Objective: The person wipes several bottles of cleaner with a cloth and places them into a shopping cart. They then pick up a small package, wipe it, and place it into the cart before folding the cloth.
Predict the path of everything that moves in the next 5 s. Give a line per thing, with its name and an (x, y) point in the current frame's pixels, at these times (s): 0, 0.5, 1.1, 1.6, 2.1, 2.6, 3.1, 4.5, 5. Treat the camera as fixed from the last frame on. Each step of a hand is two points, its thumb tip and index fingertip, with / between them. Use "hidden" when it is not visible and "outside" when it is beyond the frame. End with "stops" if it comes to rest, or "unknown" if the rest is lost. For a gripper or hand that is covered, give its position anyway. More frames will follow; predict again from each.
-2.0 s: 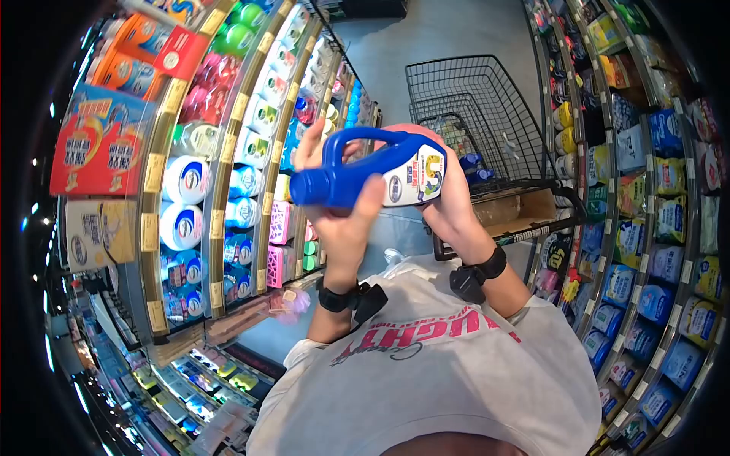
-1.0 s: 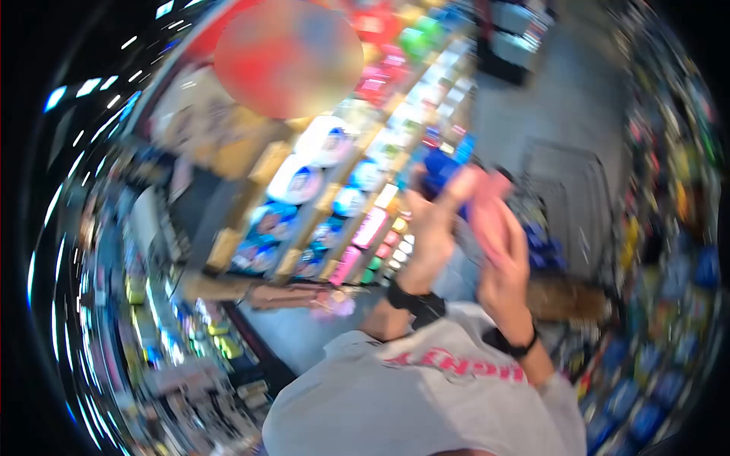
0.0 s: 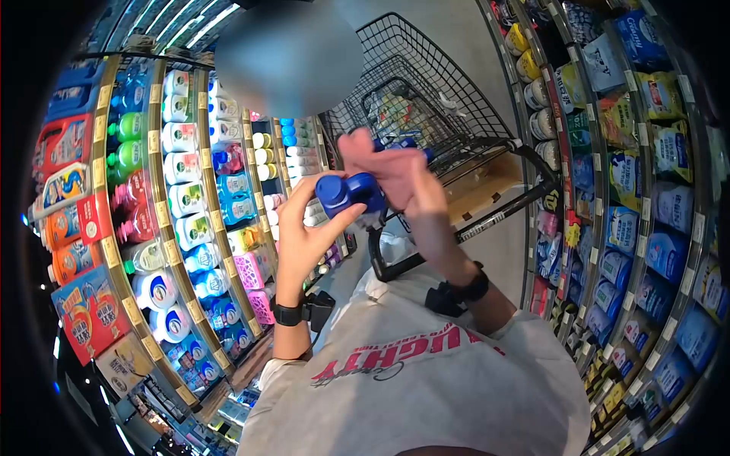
blue cleaner bottle: (354, 196) (371, 123) (370, 151) stops
pink and gray cloth: (386, 166) (508, 141) (394, 131) (387, 147) (389, 151) (371, 179) (355, 183) (262, 286) (222, 339)
small white and pink package: hidden hidden hidden hidden hidden hidden (158, 437) (144, 390) (163, 436)
left hand: (358, 209)/(342, 178) (377, 118)/(367, 105) (368, 148)/(365, 140) (352, 177)/(350, 174) (319, 227)/(317, 225) (272, 302)/(271, 297) (182, 425)/(177, 426) (142, 395)/(136, 395) (175, 455)/(168, 451)
right hand: (425, 151)/(376, 156) (541, 140)/(520, 130) (402, 140)/(403, 139) (391, 161)/(397, 151) (389, 144)/(401, 155) (369, 181)/(367, 177) (343, 171)/(358, 162) (255, 280)/(264, 275) (209, 329)/(212, 323)

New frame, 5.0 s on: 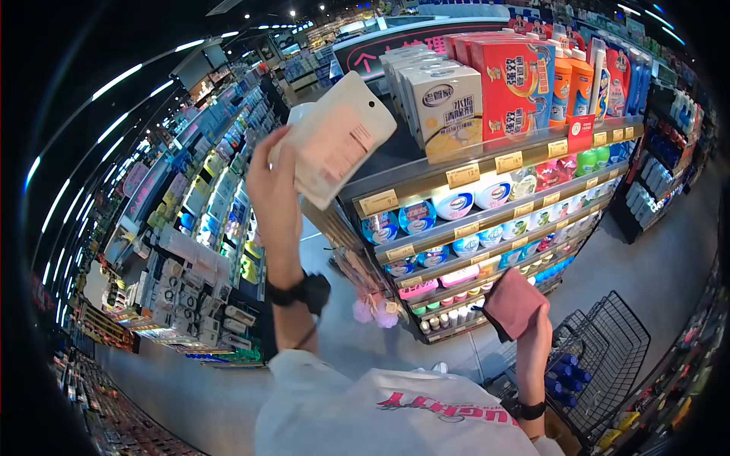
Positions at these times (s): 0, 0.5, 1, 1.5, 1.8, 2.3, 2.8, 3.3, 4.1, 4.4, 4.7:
pink and gray cloth: (512, 303) (445, 260) (464, 239) (523, 313) (561, 338) (621, 377) (628, 410) (629, 421) (625, 423) (624, 426) (616, 427)
small white and pink package: (335, 139) (471, 208) (449, 226) (506, 264) (557, 304) (616, 372) (638, 397) (636, 409) (624, 402) stops
left hand: (289, 147)/(290, 131) (407, 247)/(416, 218) (420, 239)/(436, 221) (474, 253)/(489, 250) (532, 289)/(542, 287) (605, 357)/(609, 354) (609, 421)/(622, 412) (622, 406)/(627, 391) (615, 400)/(614, 394) stops
right hand: (549, 304)/(527, 292) (435, 307)/(433, 266) (453, 280)/(454, 242) (546, 323)/(534, 308) (586, 347)/(574, 325) (618, 394)/(618, 378) (631, 406)/(630, 393) (631, 416)/(632, 405) (619, 431)/(620, 424) (618, 431)/(623, 424) (613, 431)/(612, 424)

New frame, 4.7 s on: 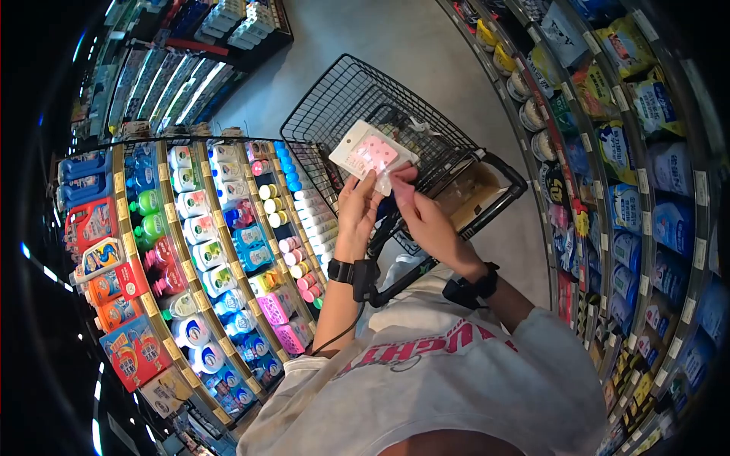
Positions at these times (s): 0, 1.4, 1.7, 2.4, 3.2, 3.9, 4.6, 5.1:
pink and gray cloth: (403, 185) (270, 321) (270, 416) (217, 433) (221, 449) (334, 439) (413, 425) (408, 410)
small white and pink package: (372, 156) hidden hidden hidden hidden hidden (405, 159) (405, 159)
left hand: (370, 173)/(370, 164) (301, 370)/(294, 358) (340, 416)/(328, 415) (338, 441)/(333, 439) outside (339, 444)/(331, 440) (397, 428)/(397, 424) (388, 408)/(392, 399)
right hand: (402, 199)/(396, 190) (272, 314)/(275, 316) (262, 414)/(260, 411) (216, 438)/(213, 427) outside/(213, 449) (337, 445)/(339, 431) (425, 425)/(426, 416) (438, 413)/(445, 407)

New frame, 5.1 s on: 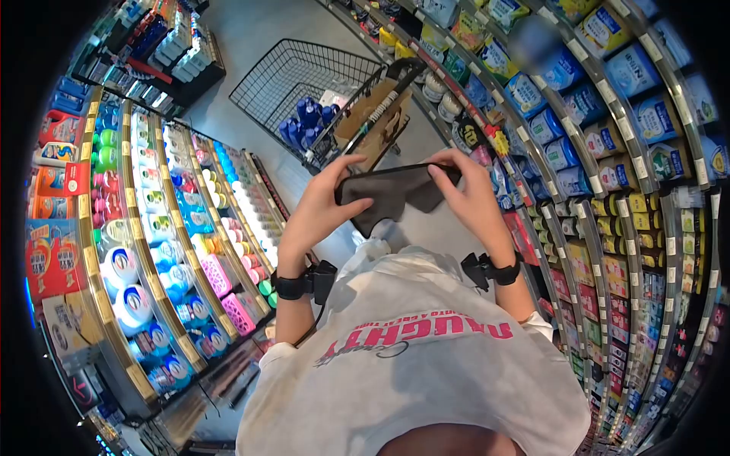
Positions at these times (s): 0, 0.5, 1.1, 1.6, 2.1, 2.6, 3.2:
pink and gray cloth: (395, 192) (289, 138) (285, 84) (299, 142) (352, 323) (352, 396) (302, 404)
left hand: (367, 200)/(367, 167) (252, 157)/(254, 143) (298, 74)/(256, 71) (297, 139)/(250, 156) (339, 328)/(297, 337) (361, 402)/(348, 406) (297, 414)/(299, 412)
right hand: (433, 170)/(435, 160) (361, 130)/(337, 119) (297, 67)/(281, 60) (294, 119)/(282, 118) (339, 312)/(320, 310) (344, 389)/(323, 392) (296, 397)/(295, 398)

